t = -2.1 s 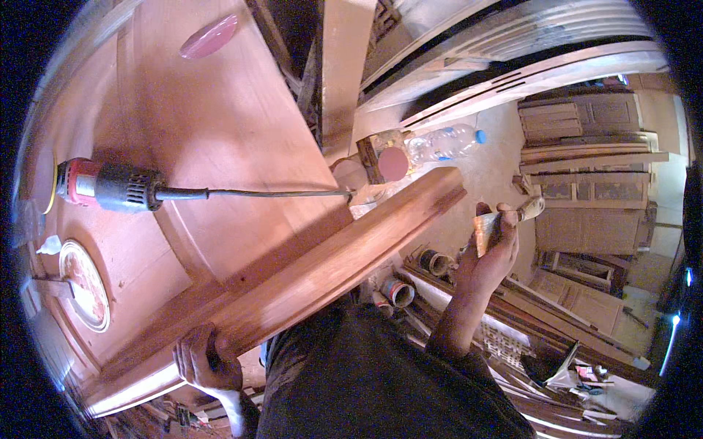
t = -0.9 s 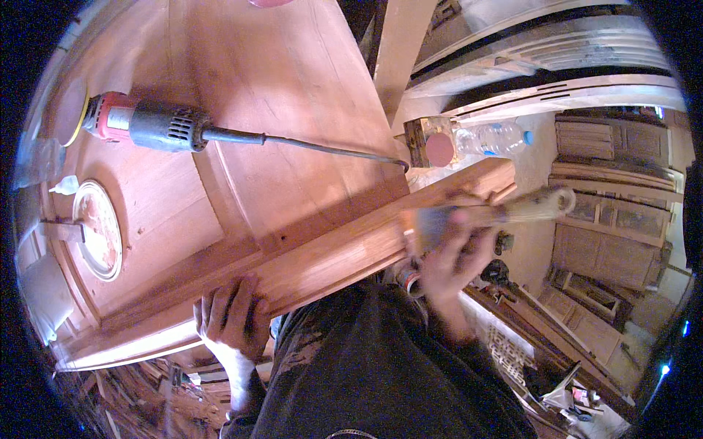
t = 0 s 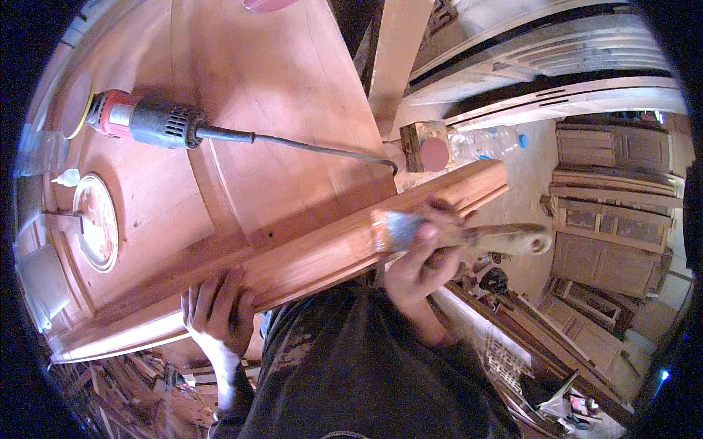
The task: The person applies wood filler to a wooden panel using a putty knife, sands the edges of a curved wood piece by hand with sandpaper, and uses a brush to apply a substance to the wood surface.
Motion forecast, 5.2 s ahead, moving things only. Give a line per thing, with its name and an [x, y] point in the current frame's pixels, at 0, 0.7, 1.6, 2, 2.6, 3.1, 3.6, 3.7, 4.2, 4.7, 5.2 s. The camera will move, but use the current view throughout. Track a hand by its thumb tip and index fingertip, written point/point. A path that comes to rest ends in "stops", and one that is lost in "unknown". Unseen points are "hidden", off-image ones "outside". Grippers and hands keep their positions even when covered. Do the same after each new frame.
putty knife with wooden handle: [459, 235] [535, 226] [533, 253] [512, 245] [513, 207] [531, 206] [539, 185] [547, 181] [525, 200] [530, 195] [526, 190]
left hand: [247, 288]/[234, 269] [240, 287]/[227, 274] [274, 290]/[248, 254] [276, 299]/[237, 261] [288, 304]/[238, 261] [296, 303]/[248, 257] [292, 302]/[243, 262] [294, 302]/[245, 260] [293, 302]/[245, 261] [291, 300]/[246, 261] [281, 298]/[236, 264]
right hand: [431, 225]/[436, 210] [528, 216]/[520, 206] [544, 230]/[547, 210] [531, 227]/[527, 212] [504, 210]/[510, 182] [528, 221]/[527, 187] [528, 190]/[516, 169] [541, 186]/[533, 166] [515, 210]/[514, 184] [519, 204]/[517, 179] [509, 190]/[510, 174]

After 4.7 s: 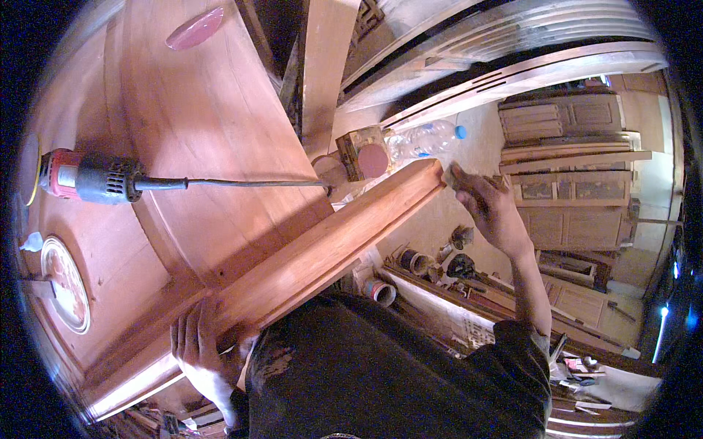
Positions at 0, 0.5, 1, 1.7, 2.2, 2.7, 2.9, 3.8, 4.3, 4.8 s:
putty knife with wooden handle: [472, 185] [467, 180] [479, 188] [489, 164] [487, 170] [480, 172] [495, 159] [485, 185] [460, 199] [458, 191]
left hand: [254, 332]/[205, 302] [247, 331]/[198, 306] [249, 334]/[200, 308] [244, 333]/[197, 307] [243, 331]/[194, 306] [244, 324]/[197, 305] stops
right hand: [462, 196]/[456, 171] [449, 184]/[449, 168] [466, 198]/[462, 179] [479, 178]/[463, 156] [474, 177]/[464, 163] [472, 185]/[458, 166] [485, 171]/[472, 145] [476, 197]/[475, 162] [452, 206]/[455, 174] [450, 197]/[450, 168]

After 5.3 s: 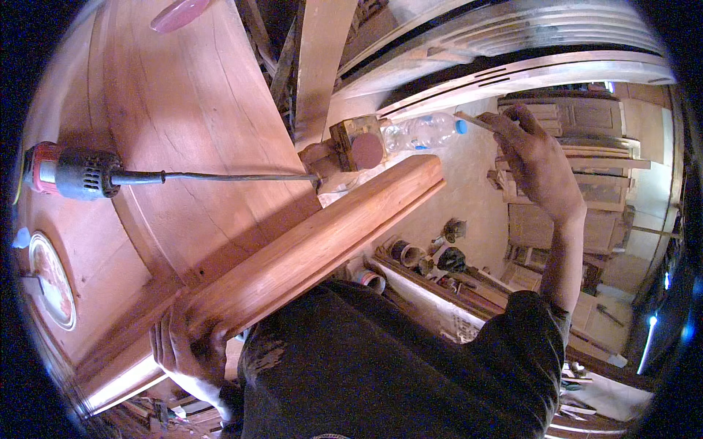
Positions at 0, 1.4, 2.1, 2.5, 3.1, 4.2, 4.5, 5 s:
putty knife with wooden handle: [500, 132] [501, 120] [495, 109] [450, 96] [465, 101] [360, 275] [306, 266] [329, 271]
left hand: [223, 323]/[176, 302] [226, 324]/[177, 306] [226, 325]/[177, 305] [224, 329]/[179, 309] [225, 339]/[181, 312] [233, 315]/[202, 270] [233, 310]/[200, 275] [236, 307]/[199, 274]
right hand: [503, 146]/[488, 118] [468, 153]/[460, 146] [467, 136]/[460, 122] [444, 142]/[438, 132] [451, 145]/[448, 138] [367, 300]/[365, 268] [299, 286]/[316, 263] [328, 287]/[333, 270]

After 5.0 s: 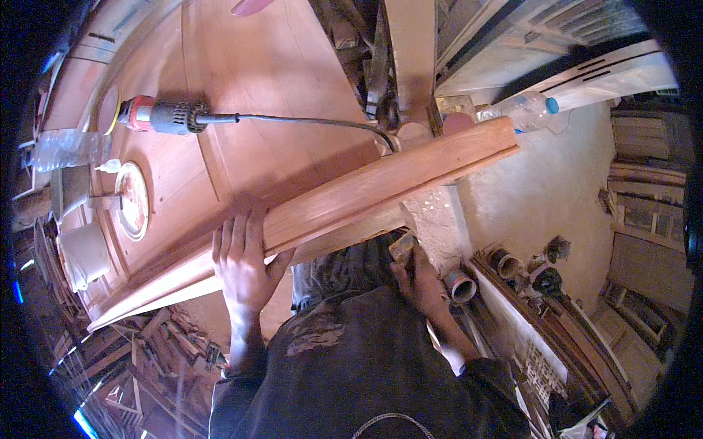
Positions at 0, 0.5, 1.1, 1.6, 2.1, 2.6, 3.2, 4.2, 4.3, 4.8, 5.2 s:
putty knife with wooden handle: [402, 246] [384, 235] [538, 244] [552, 26] [533, 47] [517, 62] [527, 54] [572, 124] [574, 131] [587, 187] [570, 169]
left hand: [288, 245]/[258, 203] [289, 245]/[258, 200] [248, 275]/[247, 203] [504, 59]/[490, 57] [508, 84]/[503, 78] [462, 119]/[479, 111] [471, 146]/[501, 142] stops
right hand: [396, 261]/[407, 246] [380, 240]/[378, 243] [537, 219]/[539, 208] [547, 35]/[558, 9] [516, 51]/[516, 70] [496, 72]/[511, 90] [503, 60]/[519, 91] [552, 112]/[548, 126] [556, 119]/[551, 133] [594, 182]/[574, 179] [565, 154]/[555, 161]

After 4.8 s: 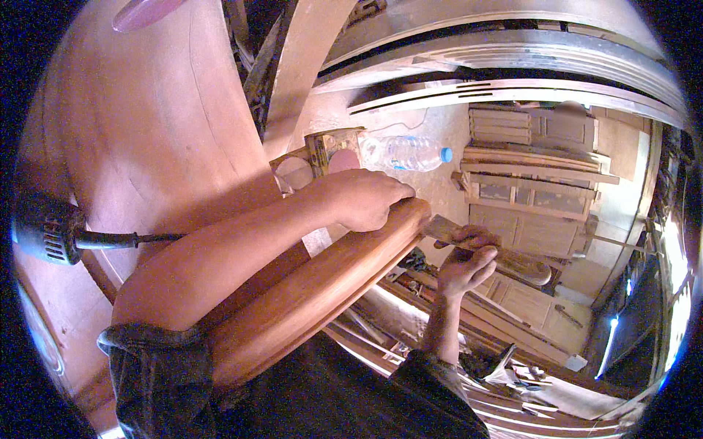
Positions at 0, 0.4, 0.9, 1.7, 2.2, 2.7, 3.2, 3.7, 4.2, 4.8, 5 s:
putty knife with wooden handle: [484, 249] [476, 245] [483, 252] [483, 253] [479, 258] [464, 281] [468, 282] [469, 282] stops
left hand: [378, 209]/[408, 198] [376, 211]/[405, 199] [376, 211]/[405, 198] [378, 210]/[407, 196] [375, 207]/[404, 194] [374, 205]/[404, 188] stops
right hand: [492, 248]/[472, 239] [476, 239]/[460, 231] [480, 245]/[464, 238] [483, 250]/[463, 238] [478, 249]/[459, 246] [464, 278]/[449, 266] [468, 277]/[452, 263] [470, 277]/[453, 263] [471, 279]/[456, 265] stops

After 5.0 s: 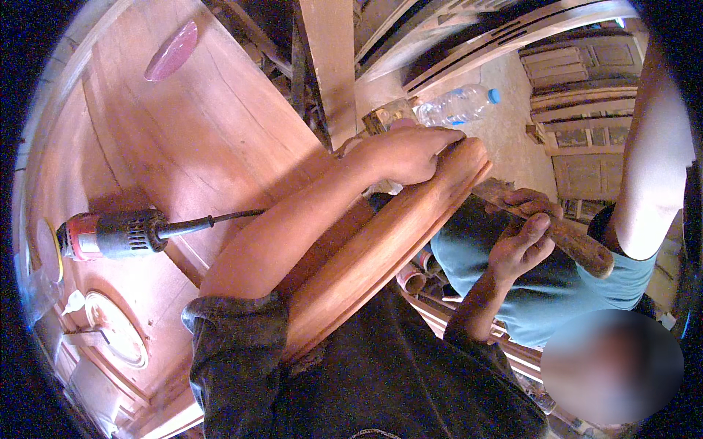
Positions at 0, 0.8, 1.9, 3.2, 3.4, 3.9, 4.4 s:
putty knife with wooden handle: [542, 223] [493, 103] [514, 119] [543, 154] [545, 160] [556, 168] [550, 144]
right hand: [541, 216]/[525, 207] [478, 98]/[483, 112] [497, 115]/[489, 132] [543, 145]/[520, 141] [544, 151]/[521, 147] [559, 153]/[532, 152] [539, 122]/[524, 146]

